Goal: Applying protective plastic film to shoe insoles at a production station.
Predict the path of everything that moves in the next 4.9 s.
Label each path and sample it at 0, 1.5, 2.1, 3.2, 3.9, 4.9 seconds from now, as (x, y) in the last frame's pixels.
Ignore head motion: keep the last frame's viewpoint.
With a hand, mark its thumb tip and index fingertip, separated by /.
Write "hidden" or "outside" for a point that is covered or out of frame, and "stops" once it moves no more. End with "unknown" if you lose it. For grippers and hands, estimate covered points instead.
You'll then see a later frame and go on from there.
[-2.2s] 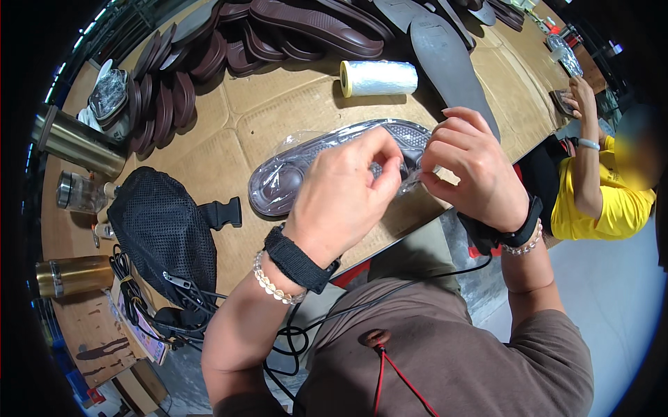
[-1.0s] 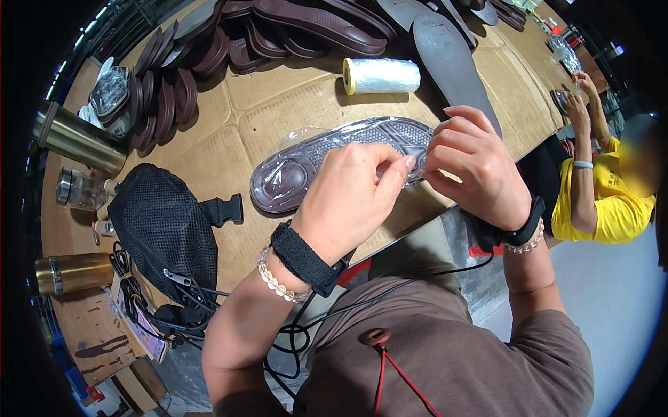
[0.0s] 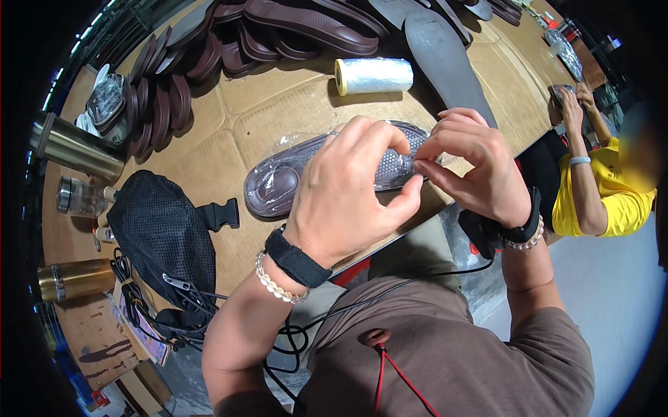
left hand: (406, 168)/(396, 149) (395, 168)/(399, 167) (375, 147)/(381, 140) (342, 147)/(343, 126) (301, 125)/(298, 117) (356, 166)/(346, 170)
right hand: (422, 165)/(426, 161) (421, 198)/(424, 161) (413, 163)/(414, 145) (392, 157)/(393, 145) (390, 179)/(393, 165) (366, 137)/(378, 134)

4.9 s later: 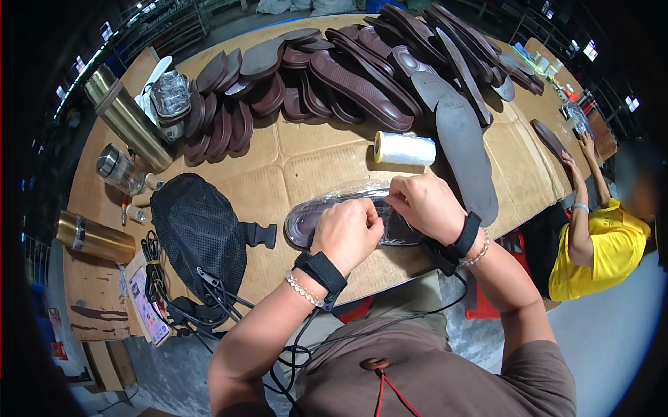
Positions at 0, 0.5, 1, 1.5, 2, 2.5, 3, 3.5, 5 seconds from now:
left hand: (378, 221)/(369, 223) (370, 232)/(369, 217) (371, 234)/(376, 197) (367, 241)/(382, 221) (371, 235)/(387, 217) (371, 237)/(390, 215) (366, 228)/(383, 209) (312, 204)/(309, 171) (298, 220)/(308, 208)
right hand: (390, 199)/(400, 198) (391, 201)/(401, 198) (386, 200)/(394, 196) (425, 188)/(426, 183) (429, 184)/(434, 182) (438, 170)/(449, 157) (424, 219)/(434, 190) (345, 270)/(340, 222) (435, 215)/(429, 205)

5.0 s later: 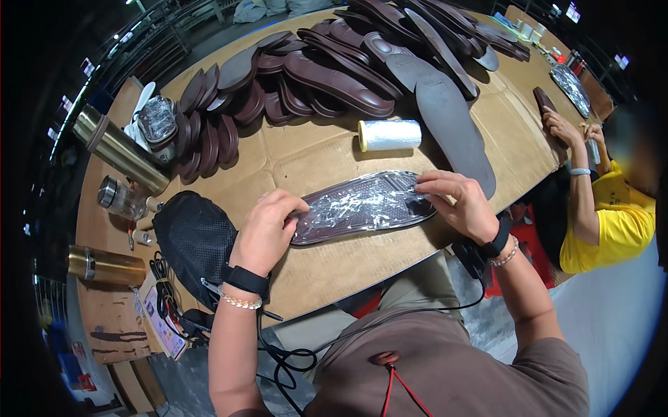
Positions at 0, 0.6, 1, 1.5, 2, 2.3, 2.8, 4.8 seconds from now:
brown insole with clear film: (361, 206) (359, 208) (360, 208) (369, 227) (379, 225) (373, 224) (370, 231) (371, 235)
left hand: (292, 220)/(300, 208) (287, 232)/(296, 219) (377, 259)/(357, 200) (371, 294)/(337, 225) (355, 297)/(332, 231) (354, 294)/(332, 228) (322, 239)/(306, 219) (342, 243)/(338, 234)
right hand: (430, 197)/(421, 187) (426, 235)/(418, 193) (368, 264)/(363, 190) (380, 278)/(373, 209) (396, 266)/(407, 201) (411, 248)/(427, 191) (391, 264)/(406, 209) (418, 237)/(440, 194)

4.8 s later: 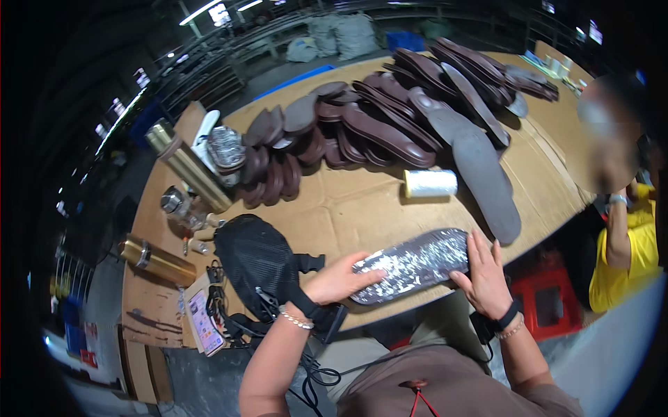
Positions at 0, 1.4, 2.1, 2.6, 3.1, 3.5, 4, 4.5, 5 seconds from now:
brown insole with clear film: (409, 267) (229, 141) stops
brown insole with grey underside: hidden hidden (257, 163) (241, 200) (379, 262) (393, 268) (392, 229) (410, 237) (392, 262)
roll of clear film with yellow end: (430, 183) (430, 183) (430, 183) (430, 183) (430, 183) (429, 183) (476, 182) (485, 231) (447, 255)
left hand: (384, 274)/(381, 267) (252, 182)/(245, 160) (245, 170)/(249, 151) (164, 199)/(154, 158) (331, 233)/(326, 215) (354, 245)/(349, 233) (354, 221)/(347, 211) (357, 238)/(352, 226) (332, 411)/(323, 406)
right hand: (451, 274)/(473, 236) (468, 247)/(470, 230) (469, 242)/(468, 239) (466, 237)/(465, 235) (467, 242)/(465, 239) (444, 202)/(444, 166) (473, 209)/(485, 177) (473, 256)/(496, 213) (445, 278)/(459, 240)

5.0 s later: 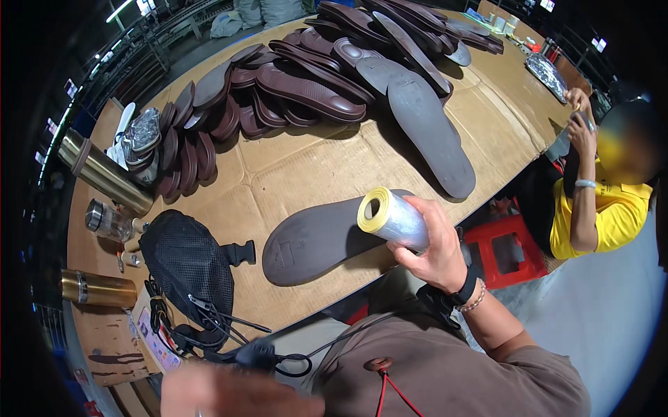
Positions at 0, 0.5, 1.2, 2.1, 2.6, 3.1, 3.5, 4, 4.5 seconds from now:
roll of clear film with yellow end: (395, 219) (389, 222) (386, 199) (372, 225) (367, 226) (362, 232) (368, 258) (373, 232) (368, 229)
left hand: outside (308, 359)/(308, 352) (351, 234)/(351, 185) (327, 230)/(346, 184) (329, 231)/(345, 184) (327, 226)/(344, 188) (342, 236)/(360, 213) (342, 218)/(346, 214) (343, 216)/(344, 212)
right hand: (396, 245)/(406, 199) (398, 242)/(403, 198) (389, 228)/(413, 168) (397, 240)/(384, 203) (387, 243)/(382, 204) (379, 246)/(376, 212) (372, 241)/(361, 202) (370, 237)/(383, 181) (363, 241)/(378, 189)

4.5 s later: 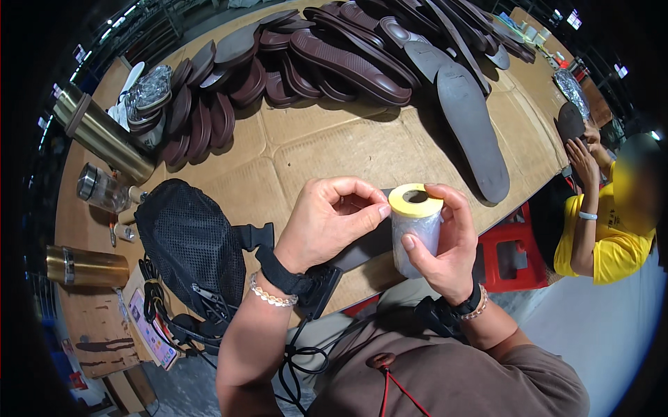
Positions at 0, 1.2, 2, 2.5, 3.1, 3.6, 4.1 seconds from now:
brown insole with grey underside: (371, 236) (371, 236) (371, 236) (371, 236) (371, 236) (377, 221) (390, 218)
roll of clear film with yellow end: (416, 229) (446, 252) (435, 276) (442, 291) (436, 290) (438, 292) (434, 275)
left hand: (384, 209)/(385, 205) (414, 209)/(410, 213) (407, 225)/(402, 227) (371, 281)/(376, 275) outside (352, 270)/(357, 199) (365, 254)/(363, 212)
right hand: (400, 239)/(425, 185) (436, 232)/(445, 203) (432, 249)/(432, 212) (425, 268)/(418, 254) (429, 266)/(424, 255) (418, 271)/(417, 259) (406, 262)/(411, 241)

